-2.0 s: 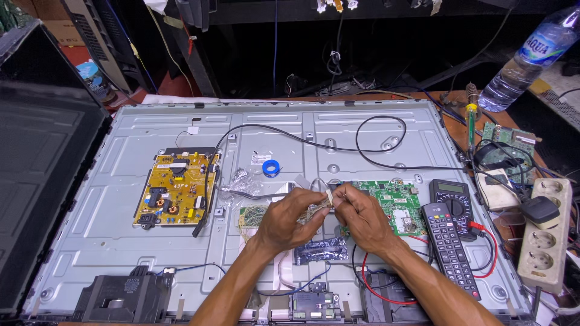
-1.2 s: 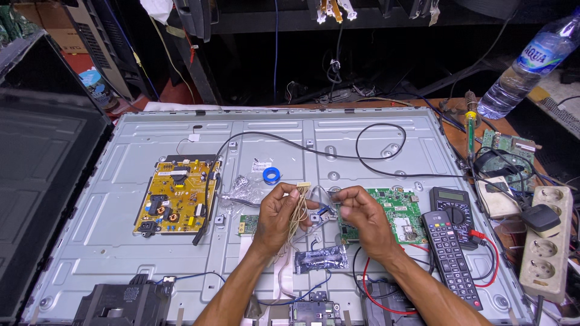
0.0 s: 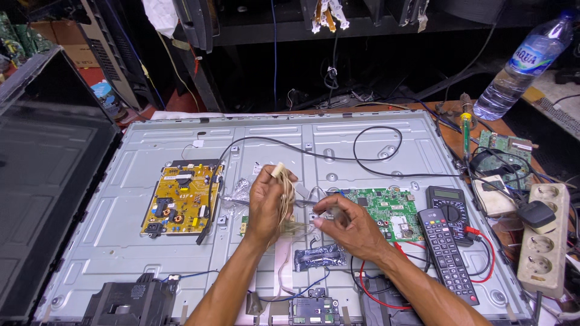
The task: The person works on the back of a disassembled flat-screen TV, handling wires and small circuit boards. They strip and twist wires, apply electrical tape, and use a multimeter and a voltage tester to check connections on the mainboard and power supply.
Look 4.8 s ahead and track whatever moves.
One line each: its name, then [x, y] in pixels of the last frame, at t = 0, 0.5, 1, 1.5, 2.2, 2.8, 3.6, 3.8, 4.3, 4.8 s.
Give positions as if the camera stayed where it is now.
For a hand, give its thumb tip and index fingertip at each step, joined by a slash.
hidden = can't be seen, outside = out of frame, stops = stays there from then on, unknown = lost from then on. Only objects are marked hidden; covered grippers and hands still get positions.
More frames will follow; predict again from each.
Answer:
beige wire bundle with white connector: [286, 199] [293, 211] [294, 211] [305, 223] [308, 220] [320, 207] [289, 230] [289, 228] [283, 233] [275, 235]
flat metal cutter blade: hidden [324, 189] [324, 184] [325, 191] [337, 192] [351, 179] [319, 195] [317, 190] [306, 195] [307, 203]
left hand: [287, 182]/[285, 174] [296, 202]/[299, 190] [293, 202]/[280, 196] [310, 214]/[301, 207] [313, 206]/[318, 204] [330, 198]/[325, 187] [302, 212]/[293, 208] [298, 207]/[292, 204] [286, 206]/[284, 203] [285, 212]/[282, 203]
right hand: [319, 223]/[320, 209] [326, 195]/[318, 181] [337, 223]/[320, 179] [325, 203]/[317, 198] [323, 202]/[326, 204] [333, 185]/[334, 179] [307, 206]/[309, 206] [306, 201]/[309, 209] [300, 208]/[302, 210] [309, 216]/[305, 212]

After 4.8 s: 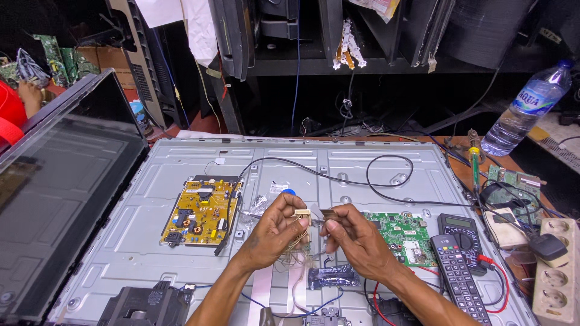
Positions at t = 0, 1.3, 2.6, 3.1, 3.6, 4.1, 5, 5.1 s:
beige wire bundle with white connector: [297, 243] [304, 232] [307, 235] [316, 241] [321, 239] [321, 244] [332, 234] [332, 233]
flat metal cutter blade: [328, 215] [327, 220] [334, 233] [338, 236] hidden hidden hidden hidden
left hand: [307, 221]/[304, 213] [314, 220]/[317, 220] [322, 235]/[320, 229] [322, 233]/[324, 228] [330, 233]/[330, 227] [329, 235]/[330, 232] [332, 232]/[334, 224] [331, 231]/[334, 223]
right hand: [330, 226]/[326, 223] [342, 223]/[322, 201] [331, 240]/[319, 209] [333, 242]/[321, 211] [335, 236]/[322, 213] [342, 235]/[319, 211] [341, 231]/[322, 211] [342, 230]/[324, 210]

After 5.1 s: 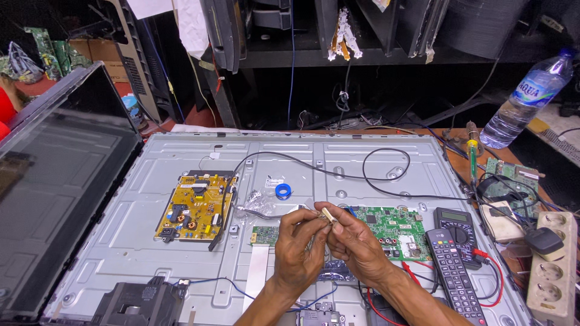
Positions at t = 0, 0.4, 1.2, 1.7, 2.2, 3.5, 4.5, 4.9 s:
beige wire bundle with white connector: [324, 229] [323, 228] [322, 230] [323, 232] [320, 206] [322, 218] [329, 251] [324, 259]
flat metal cutter blade: hidden hidden hidden hidden [387, 183] [393, 223] [334, 229] [322, 240]
left hand: [322, 227]/[325, 220] [320, 227]/[324, 219] [326, 222]/[326, 215] [335, 227]/[333, 222] [212, 184]/[217, 185] [268, 199]/[250, 226] [291, 247]/[265, 155] [302, 203]/[306, 189]
right hand: [334, 227]/[317, 205] [331, 225]/[315, 205] [334, 224]/[316, 202] [342, 219]/[320, 206] [395, 183]/[374, 186] [382, 232]/[387, 214] [329, 227]/[321, 224] [337, 239]/[314, 226]

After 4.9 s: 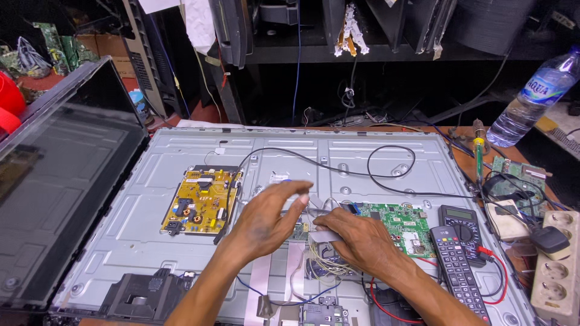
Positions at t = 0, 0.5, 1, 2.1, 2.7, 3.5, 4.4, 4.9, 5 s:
beige wire bundle with white connector: [326, 255] [325, 251] [325, 251] [326, 227] [335, 233] [335, 230] [339, 243] [348, 244] [348, 238]
flat metal cutter blade: [325, 236] [333, 242] [345, 244] [341, 210] [343, 218] [352, 229] hidden hidden hidden
left hand: [305, 199]/[309, 185] [315, 249]/[318, 225] [311, 224]/[318, 225] [317, 212]/[320, 213] [331, 220]/[333, 215] [332, 217]/[331, 219] [339, 245]/[336, 239] [342, 242]/[343, 235] [342, 236]/[342, 229]
right hand: [340, 236]/[317, 222] [347, 241]/[323, 222] [330, 239]/[328, 216] [351, 219]/[340, 191] [347, 230]/[344, 199] [346, 246]/[350, 209] [358, 252]/[342, 220] [360, 243]/[340, 220] [358, 235]/[340, 214]

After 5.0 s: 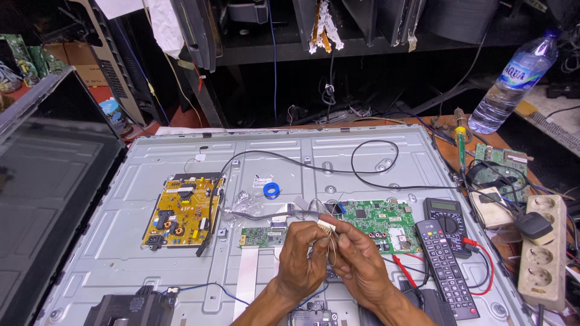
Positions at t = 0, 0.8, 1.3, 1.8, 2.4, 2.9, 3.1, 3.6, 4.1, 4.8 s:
beige wire bundle with white connector: [331, 243] [325, 237] [317, 233] [319, 237] [318, 231] [419, 217] [493, 164] [518, 182] [479, 185] [479, 185]
flat metal cutter blade: hidden hidden hidden hidden hidden hidden [563, 187] outside [381, 217] hidden
short thin piece of wire: hidden hidden hidden hidden hidden [341, 221] [382, 234] [364, 215] [277, 197] [228, 251]
left hand: [323, 241]/[323, 235] [316, 229]/[319, 226] [314, 221]/[316, 222] [319, 228]/[323, 226] [306, 206]/[309, 207] [354, 218]/[354, 222] [402, 236]/[398, 241] [378, 214]/[372, 217] [285, 203]/[286, 200] [230, 252]/[233, 254]
right hand: [342, 238]/[323, 217] [328, 224]/[316, 211] [328, 220]/[314, 206] [329, 219]/[318, 214] [308, 260]/[323, 234] [450, 195]/[453, 178] [527, 166]/[536, 166] outside [385, 224]/[373, 194] [266, 299]/[259, 278]

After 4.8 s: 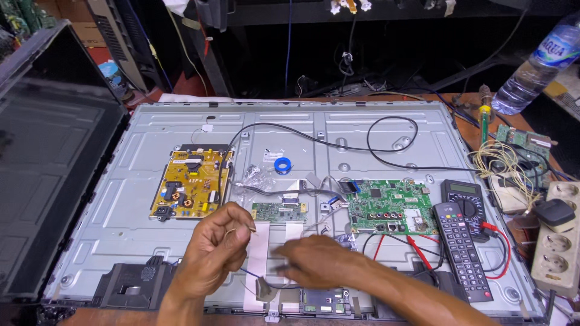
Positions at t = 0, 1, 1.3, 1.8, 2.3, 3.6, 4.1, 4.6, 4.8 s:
short thin piece of wire: [243, 228] [313, 179] [328, 185] [329, 190] [331, 191] [321, 189] [320, 194] stops
left hand: [245, 229]/[248, 231] [312, 177]/[320, 177] [322, 188]/[331, 182] [325, 197]/[325, 183] [326, 196]/[327, 191] [319, 192]/[320, 193] [322, 196]/[321, 194] stops
right hand: [280, 275]/[270, 254] [369, 172]/[366, 150] [342, 182]/[335, 175] [339, 192]/[337, 185] [334, 195]/[334, 180] [332, 200]/[328, 183] [328, 203]/[325, 187] stops

